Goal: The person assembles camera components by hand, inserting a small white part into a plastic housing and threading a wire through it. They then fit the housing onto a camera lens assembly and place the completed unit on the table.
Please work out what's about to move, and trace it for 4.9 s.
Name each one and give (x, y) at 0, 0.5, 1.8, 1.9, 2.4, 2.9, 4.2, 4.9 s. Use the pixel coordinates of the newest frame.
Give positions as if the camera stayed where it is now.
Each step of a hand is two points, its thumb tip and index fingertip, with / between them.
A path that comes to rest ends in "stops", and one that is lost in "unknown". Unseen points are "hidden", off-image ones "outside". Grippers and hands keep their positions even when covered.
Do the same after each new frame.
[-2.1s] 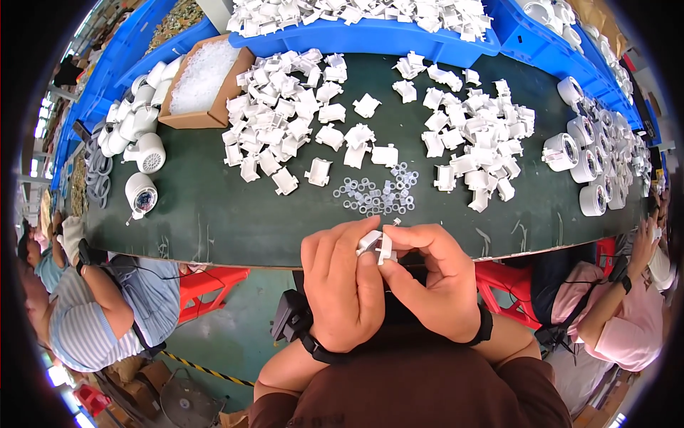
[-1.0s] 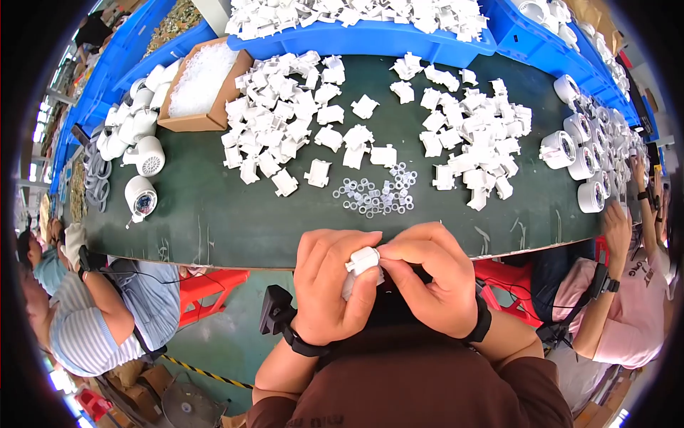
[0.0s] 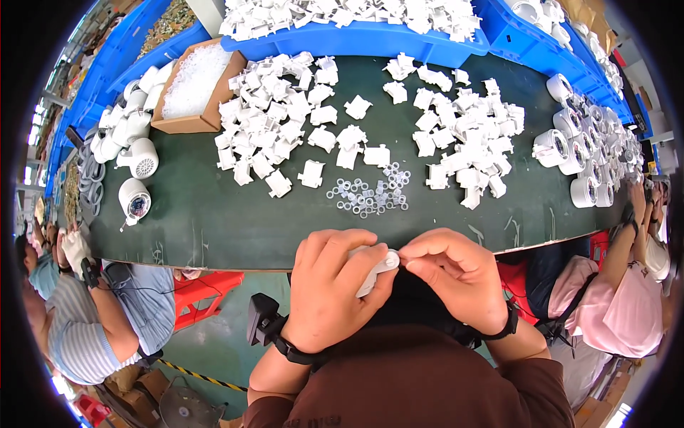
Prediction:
white cylindrical camera assembly: (370, 272) (370, 276) (139, 174) (123, 168) hidden hidden hidden hidden
white cylindrical camera assembly: (549, 148) (549, 148) (549, 148) (549, 148) (549, 148) (542, 181) (383, 261) (375, 274)
small white plastic housing half: (471, 197) (471, 197) (471, 197) (471, 197) (471, 197) (471, 197) (471, 197) (442, 228)
white cylindrical camera assembly: (134, 199) (134, 199) (116, 182) (105, 171) hidden hidden hidden hidden
left hand: (379, 270)/(381, 252) (377, 271)/(380, 253) (156, 178)/(142, 153) (147, 170)/(127, 150) (261, 244)/(266, 224) (377, 273)/(392, 260) (381, 257)/(385, 242) (380, 260)/(381, 250)
right hand: (416, 260)/(410, 251) (394, 265)/(386, 254) (419, 262)/(411, 263) (423, 266)/(414, 265) (547, 171)/(560, 156) (534, 191)/(549, 166) (396, 257)/(397, 249) (472, 208)/(455, 186)

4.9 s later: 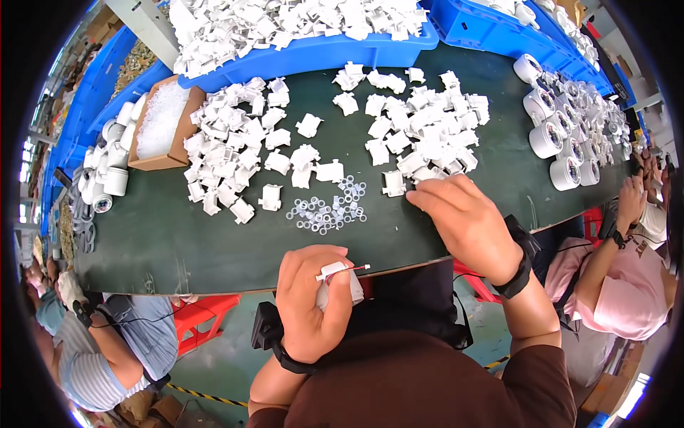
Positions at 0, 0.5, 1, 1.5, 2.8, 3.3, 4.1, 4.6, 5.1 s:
white cylindrical camera assembly: (340, 288) (350, 307) (316, 274) (324, 274) (334, 290) (331, 291) (115, 195) stops
white cylindrical camera assembly: (546, 140) (546, 140) (546, 140) (546, 140) (546, 140) (546, 140) (554, 136) (487, 221) (336, 276)
small white plastic housing half: (404, 236) (379, 262) (337, 273) (328, 264) (345, 277) (344, 274) hidden hidden hidden
left hand: (343, 274)/(343, 264) (357, 287)/(366, 282) (325, 271)/(324, 242) (328, 285)/(328, 245) (349, 281)/(344, 262) (349, 276)/(340, 268) (219, 265)/(188, 238) (348, 288)/(349, 261) (346, 278)/(330, 243)
right hand: (438, 209)/(415, 191) (386, 274)/(368, 249) (352, 290)/(332, 254) (340, 282)/(332, 252) (367, 279)/(353, 266) (361, 273)/(350, 262) (530, 137)/(558, 124) (468, 253)/(502, 194) (369, 292)/(353, 236)

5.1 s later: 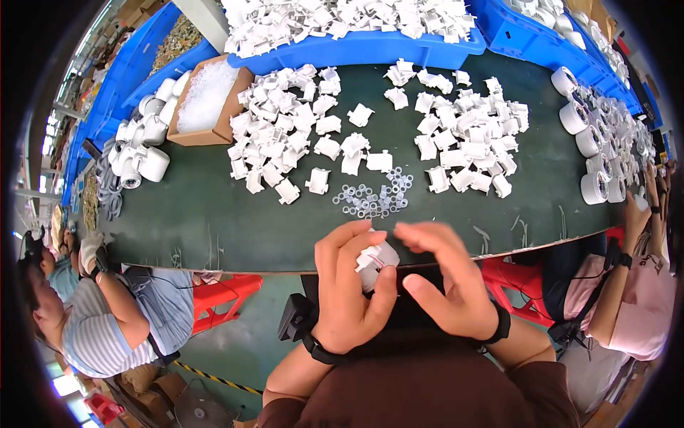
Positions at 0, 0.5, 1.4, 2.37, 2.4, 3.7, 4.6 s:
white cylindrical camera assembly: (376, 264) (381, 265) (385, 272) (371, 295) (373, 295) (354, 259) (341, 275)
small white plastic housing half: (437, 180) (437, 180) (436, 178) (412, 263) (409, 262) (373, 256) (347, 256)
left hand: (385, 267)/(375, 231) (375, 259)/(380, 244) (392, 261)/(389, 252) (362, 265)/(386, 267) (364, 266)/(388, 266) (363, 273)/(366, 237) (344, 262)/(353, 241)
right hand: (407, 283)/(399, 225) (397, 261)/(399, 255) (439, 199)/(444, 191) (413, 279)/(398, 250) (410, 278)/(397, 249) (375, 276)/(379, 246) (371, 262)/(366, 240)

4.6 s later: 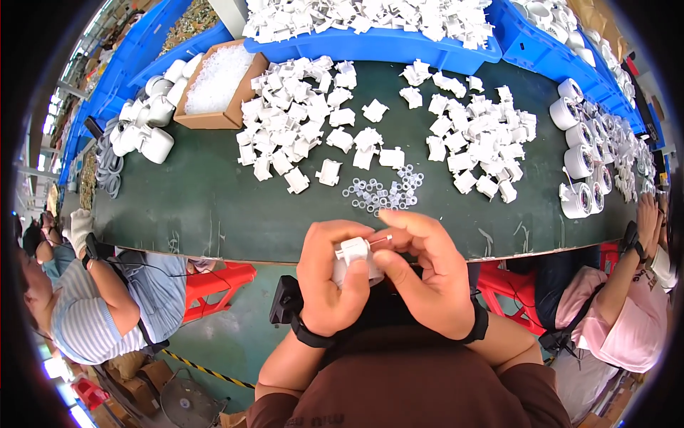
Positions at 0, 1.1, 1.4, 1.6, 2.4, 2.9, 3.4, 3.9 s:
white cylindrical camera assembly: (358, 267) (380, 262) (375, 262) (375, 261) (371, 260) (248, 227) (168, 152) (168, 152)
white cylindrical camera assembly: (576, 199) (576, 199) (576, 199) (576, 199) (576, 199) (576, 199) (557, 215) (387, 252)
small white plastic housing half: (354, 250) (390, 249) (390, 251) (387, 252) (384, 246) hidden hidden hidden
small translucent ring: hidden (420, 181) (409, 218) (399, 249) (389, 245) hidden hidden hidden
left hand: (352, 256)/(360, 235) (387, 258)/(390, 233) (385, 259)/(385, 235) (382, 259)/(384, 235) (383, 254)/(380, 245) (244, 240)/(236, 221) (328, 252)/(326, 216) (402, 270)/(377, 218)
right hand: (378, 258)/(376, 235) (432, 183)/(434, 176) (435, 220)/(429, 212) (410, 257)/(401, 246) (400, 249)/(391, 233) (466, 222)/(468, 215) (539, 220)/(571, 198) (403, 287)/(413, 221)

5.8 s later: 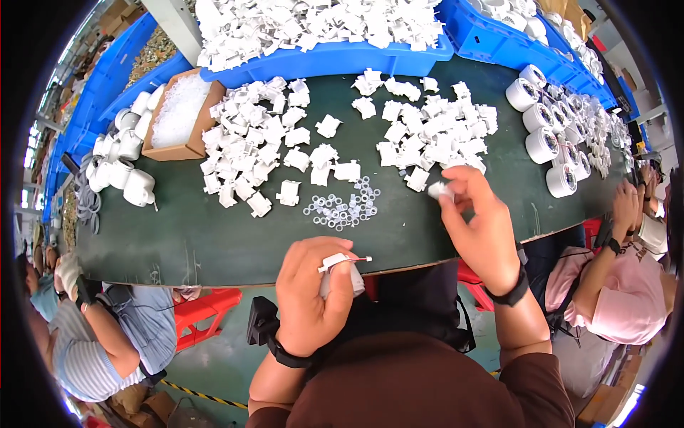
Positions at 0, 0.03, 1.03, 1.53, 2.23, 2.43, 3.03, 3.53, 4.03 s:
white cylindrical camera assembly: (342, 278) (343, 279) (336, 262) (344, 266) (334, 271) (342, 271) (348, 277) (341, 274) (193, 239)
small white plastic housing half: (440, 192) (430, 199) (348, 259) (340, 258) (339, 256) (352, 257) (354, 266) (352, 256) hidden
small translucent ring: hidden hidden hidden hidden hidden (406, 188) (361, 258) (357, 253) hidden
left hand: (340, 263)/(347, 258) (342, 264)/(351, 260) (337, 266)/(337, 231) (349, 275)/(343, 240) (345, 264)/(340, 240) (354, 266)/(346, 245) (356, 270)/(351, 251) (354, 261)/(347, 254) (209, 258)/(192, 238)
right hand: (447, 201)/(442, 180) (439, 211)/(434, 190) (351, 278)/(346, 243) (353, 276)/(348, 247) (409, 173)/(412, 166) (412, 202)/(409, 192) (372, 263)/(360, 252) (370, 251)/(360, 243) (459, 192)/(468, 177)

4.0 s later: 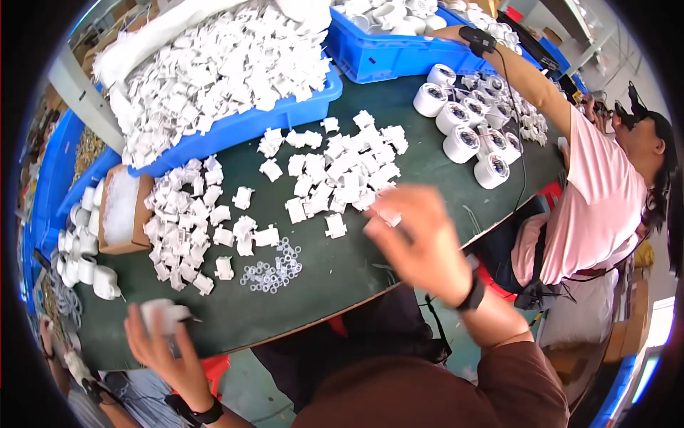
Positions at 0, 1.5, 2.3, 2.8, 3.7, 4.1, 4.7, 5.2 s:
white cylindrical camera assembly: (462, 143) (307, 323) (304, 327) (318, 342) (291, 314) (295, 312) (298, 327) (311, 318)
small white plastic housing half: (336, 226) (336, 226) (337, 222) (316, 278) (296, 313) (294, 311) (277, 318) (304, 308)
left hand: (181, 332)/(161, 318) (310, 325)/(297, 299) (303, 316)/(297, 306) (294, 320)/(314, 319) (286, 316)/(281, 290) (290, 322)/(282, 292) (292, 321)/(280, 303) (312, 313)/(296, 296)
right hand: (381, 224)/(385, 208) (320, 324)/(307, 312) (341, 234)/(347, 216) (334, 282)/(322, 251) (312, 327)/(292, 297) (310, 325)/(290, 296) (318, 312)/(296, 290) (316, 245)/(312, 236)

